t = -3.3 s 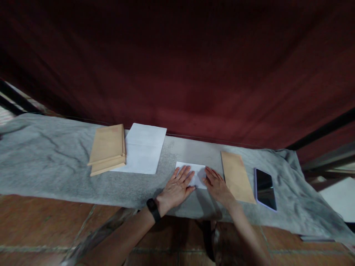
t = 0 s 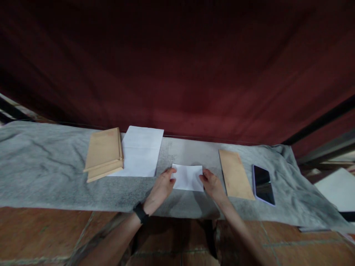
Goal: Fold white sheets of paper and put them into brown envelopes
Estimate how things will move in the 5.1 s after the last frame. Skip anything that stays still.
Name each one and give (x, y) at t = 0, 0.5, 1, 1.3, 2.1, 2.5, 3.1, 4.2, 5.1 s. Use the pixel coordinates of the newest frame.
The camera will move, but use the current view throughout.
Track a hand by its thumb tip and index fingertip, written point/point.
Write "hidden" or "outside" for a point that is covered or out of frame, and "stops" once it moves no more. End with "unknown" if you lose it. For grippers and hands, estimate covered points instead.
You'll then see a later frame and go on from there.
left hand: (172, 179)/(177, 172) (186, 182)/(187, 172) (187, 185)/(190, 172) (182, 182)/(182, 169) (185, 187)/(176, 169) (180, 185)/(175, 169) (176, 185)/(177, 171) (194, 188)/(196, 174) (190, 186)/(182, 169)
right hand: (202, 177)/(199, 176) (200, 177)/(201, 171) (188, 180)/(189, 169) (188, 184)/(192, 171) (193, 185)/(198, 172) (194, 185)/(199, 173) (202, 189)/(201, 178) (193, 175)/(188, 170) (196, 186)/(196, 172)

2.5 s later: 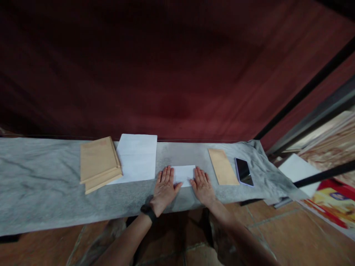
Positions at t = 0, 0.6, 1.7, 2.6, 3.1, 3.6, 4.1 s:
left hand: (180, 183)/(173, 169) (176, 183)/(175, 171) (191, 184)/(192, 171) (188, 182)/(179, 168) (189, 183)/(180, 169) (185, 181)/(178, 169) (185, 183)/(176, 168)
right hand: (192, 181)/(194, 170) (199, 183)/(196, 175) (190, 172)/(184, 169) (193, 182)/(192, 169) (194, 180)/(193, 169) (191, 184)/(192, 170) (197, 182)/(195, 170)

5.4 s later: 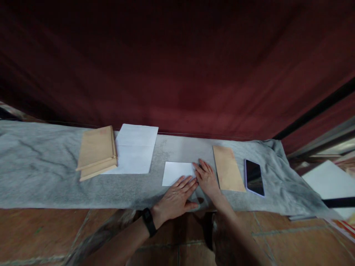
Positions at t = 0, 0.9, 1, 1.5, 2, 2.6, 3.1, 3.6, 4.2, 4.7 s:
left hand: (198, 206)/(200, 186) (199, 205)/(200, 192) (199, 206)/(200, 192) (186, 182)/(181, 168) (182, 182)/(181, 168) (171, 169)/(170, 161) (171, 169)/(168, 160) (173, 163)/(173, 157) (171, 174)/(170, 156) (165, 172)/(170, 157)
right hand: (197, 172)/(194, 164) (197, 165)/(201, 158) (197, 165)/(201, 157) (197, 165)/(201, 157) (189, 175)/(190, 165) (184, 183)/(184, 170) (177, 192)/(181, 173) (185, 182)/(183, 166) (198, 169)/(196, 167) (197, 177)/(196, 165)

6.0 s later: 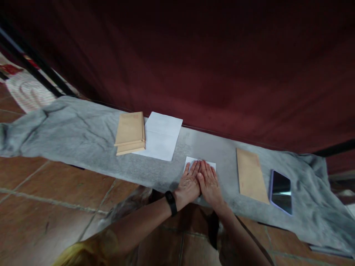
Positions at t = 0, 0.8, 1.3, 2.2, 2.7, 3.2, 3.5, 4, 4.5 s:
left hand: (200, 180)/(205, 166) (199, 178)/(198, 164) (194, 173)/(190, 158) (197, 175)/(200, 163) (195, 174)/(198, 161) (198, 175)/(192, 160) (197, 177)/(191, 160) (192, 176)/(192, 162) (183, 173)/(189, 164)
right hand: (200, 177)/(201, 163) (204, 178)/(206, 165) (207, 178)/(212, 165) (203, 175)/(204, 161) (201, 175)/(202, 163) (203, 175)/(207, 164) (203, 176)/(209, 164) (208, 181)/(212, 166) (212, 183)/(213, 167)

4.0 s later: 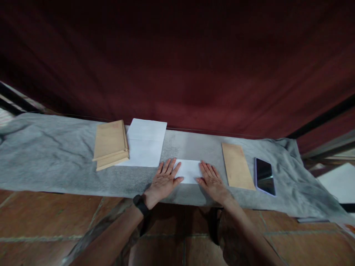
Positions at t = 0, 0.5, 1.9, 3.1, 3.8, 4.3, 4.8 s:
left hand: (181, 178)/(180, 164) (173, 177)/(178, 166) (201, 203)/(200, 182) (190, 176)/(181, 161) (190, 176)/(181, 161) (186, 174)/(181, 161) (181, 172)/(176, 160)
right hand: (198, 180)/(200, 164) (202, 181)/(201, 165) (191, 178)/(185, 170) (194, 176)/(195, 164) (198, 174)/(203, 160) (187, 181)/(191, 168) (195, 178)/(199, 165)

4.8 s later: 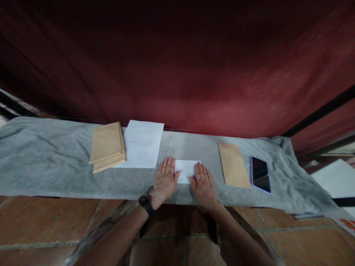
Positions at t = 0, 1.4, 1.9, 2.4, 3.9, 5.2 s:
left hand: (178, 172)/(173, 160) (185, 178)/(188, 166) (183, 176)/(185, 164) (183, 175)/(176, 160) (190, 181)/(191, 168) (181, 174)/(175, 161)
right hand: (192, 178)/(196, 165) (186, 176)/(188, 165) (187, 176)/(189, 164) (191, 176)/(197, 163) (190, 180)/(190, 167) (194, 175)/(199, 164)

